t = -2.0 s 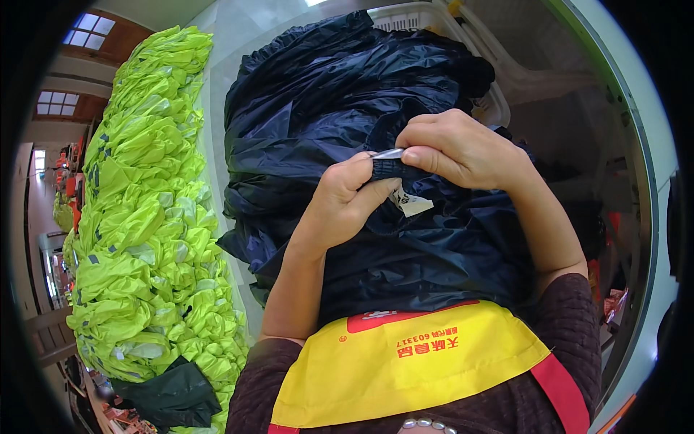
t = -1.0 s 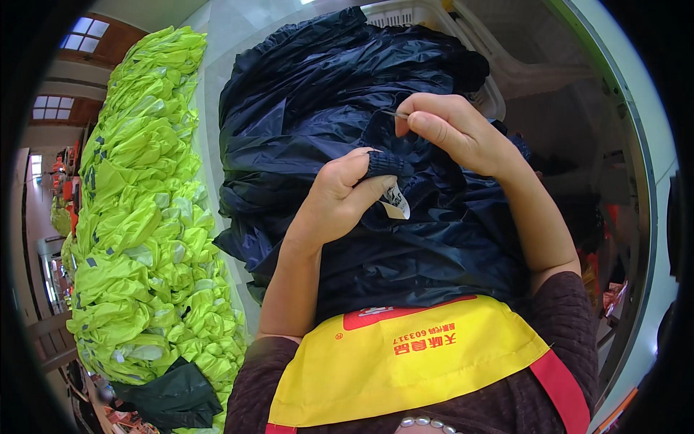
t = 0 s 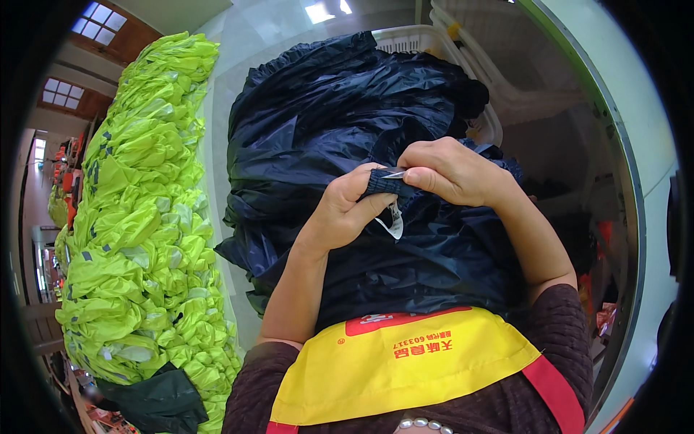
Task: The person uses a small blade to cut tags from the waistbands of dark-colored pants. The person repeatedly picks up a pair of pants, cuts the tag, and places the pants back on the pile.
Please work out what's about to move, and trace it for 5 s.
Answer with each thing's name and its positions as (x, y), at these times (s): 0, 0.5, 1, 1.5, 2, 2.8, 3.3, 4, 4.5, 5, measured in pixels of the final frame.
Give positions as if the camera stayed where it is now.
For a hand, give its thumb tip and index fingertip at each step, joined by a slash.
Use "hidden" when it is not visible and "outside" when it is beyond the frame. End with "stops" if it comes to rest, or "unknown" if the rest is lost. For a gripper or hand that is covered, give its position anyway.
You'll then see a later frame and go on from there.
small metal thread snips: (398, 175) (388, 172) (384, 159) (359, 109) (402, 85) (425, 148) (419, 113) (432, 197) (384, 150) (423, 135)
navy elastic-waist pants: (380, 206) (372, 201) (372, 201) (358, 205) (313, 162) (312, 199) (324, 186) (335, 159) (313, 204) (327, 209)
left hand: (391, 198)/(398, 186) (390, 200)/(396, 191) (390, 202)/(395, 193) (367, 223)/(344, 210) (236, 185)/(234, 163) (274, 173)/(291, 162) (295, 103)/(308, 100) (293, 53)/(309, 79) (263, 325)/(271, 258) (313, 281)/(308, 235)
right hand: (406, 176)/(408, 174) (397, 177)/(399, 173) (392, 168)/(397, 163) (351, 167)/(327, 117) (403, 89)/(406, 78) (390, 194)/(387, 160) (381, 137)/(387, 132) (407, 212)/(417, 200) (397, 156)/(391, 136) (418, 145)/(409, 134)

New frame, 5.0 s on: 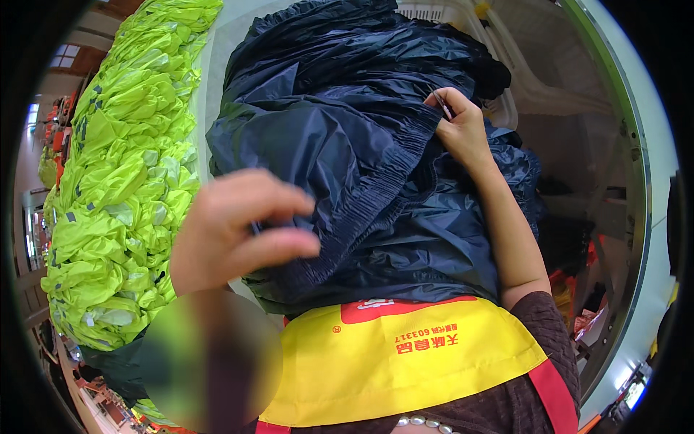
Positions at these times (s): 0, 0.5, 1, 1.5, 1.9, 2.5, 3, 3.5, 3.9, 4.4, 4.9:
small metal thread snips: (444, 106) (440, 113) (460, 123) (439, 151) (425, 165) (421, 160) (424, 153) (419, 145) (429, 147) (445, 153) (431, 155)
navy elastic-waist pants: (325, 174) (322, 164) (319, 172) (316, 171) (315, 170) (314, 167) (318, 165) (317, 165) (314, 169) (310, 171) (315, 168)
left hand: (310, 265)/(308, 207) (386, 196)/(386, 179) (367, 193)/(367, 186) (374, 194)/(374, 180) (364, 184)/(366, 177) (364, 188)/(361, 167) (379, 177)/(378, 167) (353, 166)/(355, 163) (335, 177)/(341, 170) (354, 173)/(355, 161) (378, 169)/(377, 165)
right hand: (437, 116)/(428, 102) (433, 123)/(428, 111) (444, 135)/(441, 121) (448, 164)/(443, 161) (435, 181)/(439, 162) (431, 178)/(434, 159) (436, 168)/(434, 153) (399, 192)/(415, 153) (404, 167)/(412, 169) (425, 160)/(426, 173) (443, 169)/(438, 156)

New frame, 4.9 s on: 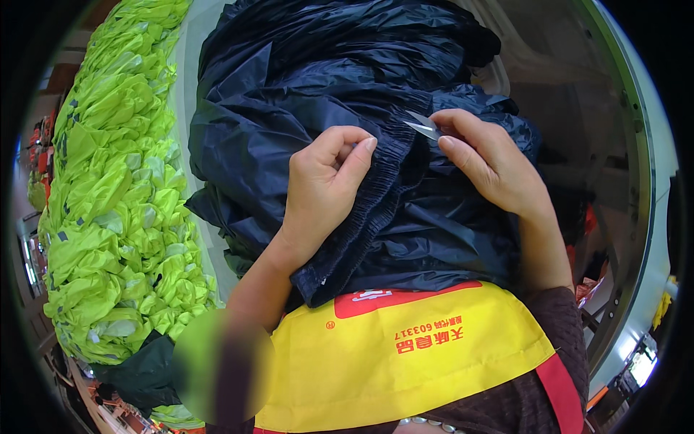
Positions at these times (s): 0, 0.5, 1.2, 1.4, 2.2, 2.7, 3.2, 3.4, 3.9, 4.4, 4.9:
small metal thread snips: (427, 127) (398, 141) (404, 134) (405, 139) (381, 144) (442, 164) (450, 151) (457, 137) (493, 137) (488, 142) (405, 149)
navy elastic-waist pants: (298, 150) (300, 145) (297, 144) (297, 146) (302, 178) (311, 197) (297, 175) (302, 173) (346, 170) (335, 177) (303, 186)
left hand: (368, 145)/(367, 141) (365, 146)/(362, 141) (349, 148)/(348, 150) (351, 150)/(351, 153) (314, 126)/(311, 126) (248, 156)/(249, 155) (226, 86)/(241, 99) (215, 86)/(238, 96) (261, 120)/(258, 106) (439, 121)/(432, 105) (300, 66)/(317, 75)
right hand: (442, 142)/(435, 127) (413, 155)/(425, 143) (419, 146)/(419, 126) (421, 152)/(418, 131) (397, 148)/(390, 131) (441, 152)/(437, 144) (449, 135)/(442, 129) (453, 128)/(443, 120) (472, 125)/(477, 119) (461, 137)/(476, 128) (414, 149)/(415, 131)

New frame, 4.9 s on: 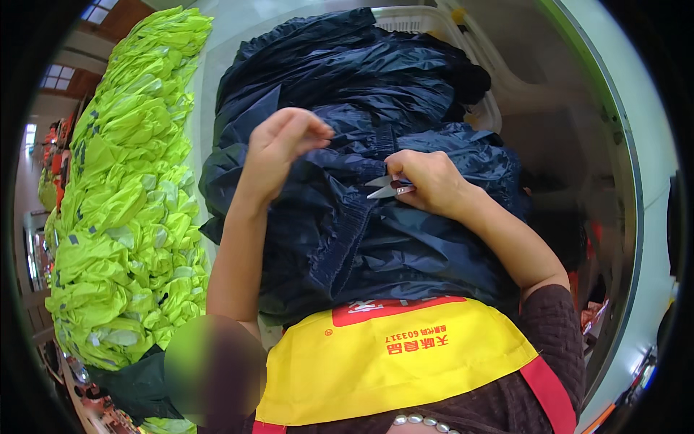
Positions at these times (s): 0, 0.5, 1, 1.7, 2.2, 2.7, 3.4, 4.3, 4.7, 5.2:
small metal thread snips: (390, 187) (550, 105) (557, 146) (567, 198) (410, 155) (419, 158) (501, 102) (356, 212) (352, 224) (400, 88)
navy elastic-waist pants: (304, 217) (326, 130) (446, 147) (417, 207) (349, 191) (386, 256) stops
navy elastic-waist pants: hidden hidden hidden (335, 117) (335, 117) (335, 117) (344, 137) (319, 159) (333, 148) (313, 148)
left hand: (302, 116)/(317, 124) (245, 180)/(221, 138) (218, 157)/(209, 142) (301, 246)/(291, 204) (261, 178)/(247, 181) (236, 122)/(226, 119) (318, 264)/(301, 260) (202, 162)/(206, 166) (354, 116)/(354, 111) (308, 163)/(327, 136)
right hand: (399, 186)/(398, 170) (529, 120)/(525, 103) (540, 150)/(542, 148) (569, 199)/(568, 204) (402, 159)/(404, 157) (409, 158)/(412, 160) (478, 97)/(474, 94) (376, 199)/(372, 183) (370, 214)/(374, 204) (391, 106)/(383, 86)

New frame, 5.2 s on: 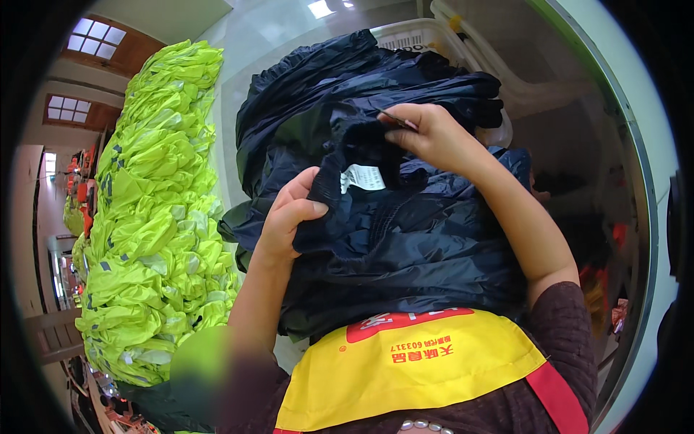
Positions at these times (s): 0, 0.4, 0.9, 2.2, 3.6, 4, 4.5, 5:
small metal thread snips: (398, 120) (408, 100) hidden hidden (385, 154) (413, 131) (387, 170) (377, 178)
navy elastic-waist pants: (331, 179) (340, 169) (345, 181) (328, 192) (329, 205) stops
left hand: (317, 206)/(333, 179) (340, 213)/(338, 172) (355, 179)/(353, 165) (330, 148)/(332, 162) (366, 186)/(357, 195) (376, 186)/(360, 202) (367, 197)/(372, 186) (375, 199)/(375, 190)
right hand: (391, 140)/(382, 120) (385, 120)/(395, 110) (399, 112)/(412, 92) (357, 188)/(363, 167) (349, 167)/(342, 162) (370, 151)/(363, 134) (400, 188)/(392, 169) (389, 192)/(385, 176)

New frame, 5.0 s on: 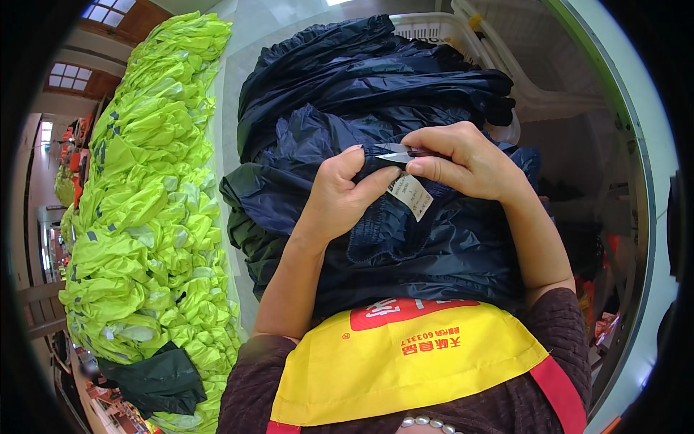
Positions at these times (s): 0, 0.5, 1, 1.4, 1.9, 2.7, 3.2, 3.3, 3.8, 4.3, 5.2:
small metal thread snips: (400, 153) (404, 155) (402, 129) (404, 154) (403, 161) (397, 126) (406, 140) (389, 144) (464, 93) (496, 50) (404, 156)
left hand: (395, 174)/(394, 165) (395, 183)/(394, 170) (397, 191)/(390, 185) (403, 192)/(405, 174) (403, 196)/(397, 184) (380, 193)/(376, 167) (379, 193)/(368, 170) (382, 186)/(367, 168) (381, 183)/(371, 170) (386, 184)/(379, 175) (389, 208)/(390, 183)
right hand: (412, 168)/(407, 152) (415, 169)/(407, 159) (414, 141)/(407, 145) (417, 169)/(414, 153) (417, 166)/(416, 158) (394, 149)/(395, 131) (375, 169)/(377, 142) (370, 165)/(375, 148) (427, 126)/(424, 129) (482, 56)/(473, 50) (411, 167)/(423, 173)

